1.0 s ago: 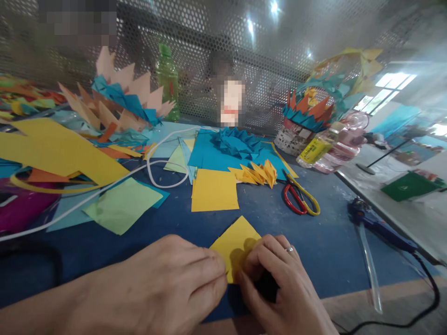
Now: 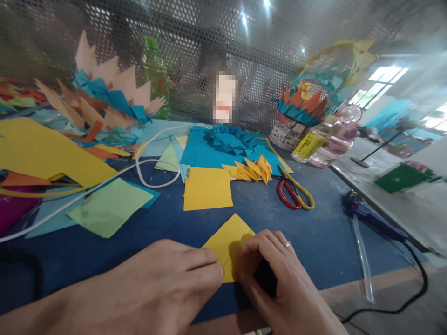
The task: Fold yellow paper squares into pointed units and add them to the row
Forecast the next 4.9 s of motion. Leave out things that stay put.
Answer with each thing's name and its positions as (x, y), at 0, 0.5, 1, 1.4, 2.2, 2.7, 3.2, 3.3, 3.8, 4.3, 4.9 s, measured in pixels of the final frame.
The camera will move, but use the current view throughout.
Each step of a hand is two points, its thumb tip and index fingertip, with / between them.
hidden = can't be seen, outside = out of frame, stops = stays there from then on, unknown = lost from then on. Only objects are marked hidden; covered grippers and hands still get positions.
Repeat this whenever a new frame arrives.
yellow origami paper: (230, 248) (230, 249) (227, 253) (229, 260) (231, 258) (228, 256) (225, 256) (224, 256) (224, 255) (225, 253) (226, 251)
right hand: (267, 266)/(260, 264) (274, 276)/(239, 275) (274, 277)/(239, 278) (269, 301)/(243, 293) (264, 307)/(245, 296) (266, 300)/(246, 294) (255, 271)/(252, 273) (253, 268)/(255, 277) (256, 262)/(257, 281) (254, 261)/(259, 279) (256, 263)/(256, 266)

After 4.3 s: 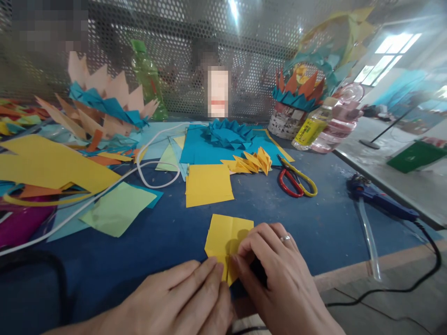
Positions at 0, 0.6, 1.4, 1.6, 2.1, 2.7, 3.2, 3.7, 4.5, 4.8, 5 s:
yellow origami paper: (228, 245) (228, 243) (230, 241) (229, 241) (229, 242) (228, 243) (228, 246) (218, 252) (222, 255) (228, 264) (232, 268)
left hand: (233, 316)/(243, 302) (253, 294)/(249, 291) (256, 310)/(255, 288) (259, 313)/(257, 278) (228, 295)/(243, 289) (215, 307)/(240, 285) (232, 316)/(248, 280) outside/(242, 291) outside/(237, 296) outside/(237, 298) outside/(240, 287)
right hand: (257, 250)/(263, 266) (259, 252)/(259, 255) (263, 268)/(243, 267) (259, 266)/(245, 263) (253, 268)/(240, 260) (265, 269)/(244, 262) (304, 261)/(272, 257) (252, 225)/(220, 217) (247, 220)/(228, 219) (237, 224)/(237, 227) (255, 228)/(237, 232)

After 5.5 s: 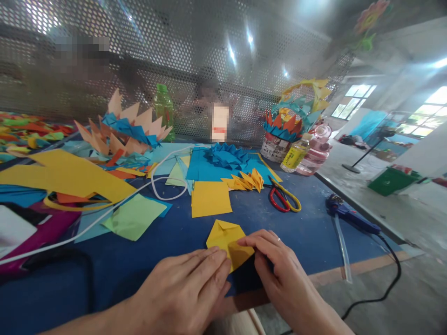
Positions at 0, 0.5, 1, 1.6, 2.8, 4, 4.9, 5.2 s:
yellow origami paper: (229, 245) (233, 244) (233, 250) stops
left hand: (241, 282)/(251, 266) (232, 272)/(243, 272) (231, 254)/(238, 272) (240, 256)/(246, 250) (234, 257)/(233, 264) (240, 252)/(236, 264) (240, 252)/(238, 267) (242, 251)/(240, 268)
right hand: (275, 251)/(254, 246) (266, 262)/(254, 265) (265, 271)/(252, 273) (267, 285)/(248, 284) (251, 262)/(257, 262) (255, 258)/(255, 262) (255, 259)/(257, 261) (255, 260)/(256, 256)

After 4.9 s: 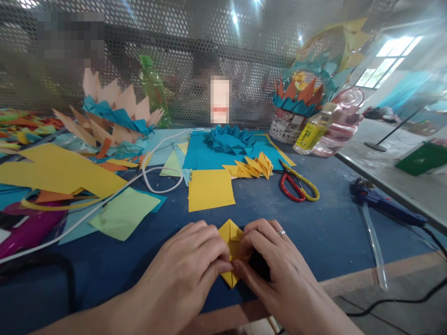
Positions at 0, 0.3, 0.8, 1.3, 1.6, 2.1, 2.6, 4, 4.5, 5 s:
yellow origami paper: (232, 252) (232, 251) (229, 250) (227, 249) (227, 248) (230, 250) (229, 248) (225, 251) (223, 259) (220, 260)
left hand: (240, 252)/(237, 271) (242, 252)/(240, 272) (232, 274)/(240, 288) (233, 317)/(248, 291) (225, 303)/(248, 286) outside/(247, 286) (233, 331)/(249, 284) outside/(253, 291) outside/(256, 289) (237, 235)/(270, 225)
right hand: (259, 258)/(261, 262) (259, 259)/(259, 258) (254, 259)/(254, 263) (255, 258)/(255, 265) (256, 258)/(256, 263) (276, 241)/(266, 243) (264, 273)/(244, 268) (300, 265)/(270, 260) (288, 257)/(264, 247) (250, 295)/(234, 291)

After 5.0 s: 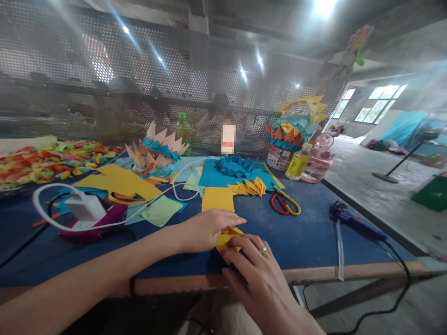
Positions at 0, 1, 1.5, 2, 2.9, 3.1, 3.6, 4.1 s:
left hand: (240, 228)/(262, 225) (237, 271)/(243, 246) (232, 249)/(237, 253) (235, 244)/(237, 251) (227, 239)/(229, 252) (225, 242)/(228, 255) (233, 242)/(239, 246) (228, 244)/(239, 244)
right hand: (246, 264)/(236, 258) (250, 263)/(237, 254) (253, 259)/(246, 257) (251, 256)/(246, 254) (250, 252)/(249, 260) stops

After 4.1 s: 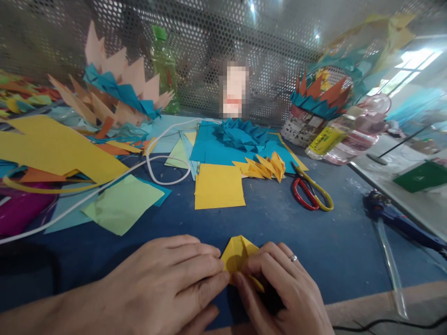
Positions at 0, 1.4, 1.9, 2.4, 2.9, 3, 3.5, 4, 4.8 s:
yellow origami paper: (239, 259) (240, 262) (242, 268) (234, 264) (226, 269) (227, 270) (235, 298) (223, 271) (225, 262)
left hand: (231, 289)/(251, 283) (220, 301)/(242, 282) (234, 298)/(242, 296) (221, 263)/(237, 265) outside outside outside/(247, 318) (234, 322)/(247, 267) (224, 284)/(253, 270)
right hand: (263, 270)/(264, 288) (285, 270)/(267, 261) (292, 248)/(277, 237) (269, 259)/(266, 241) (250, 241)/(234, 237) (248, 245)/(233, 238) (261, 248)/(241, 246) (273, 271)/(256, 274) (277, 278)/(261, 274)

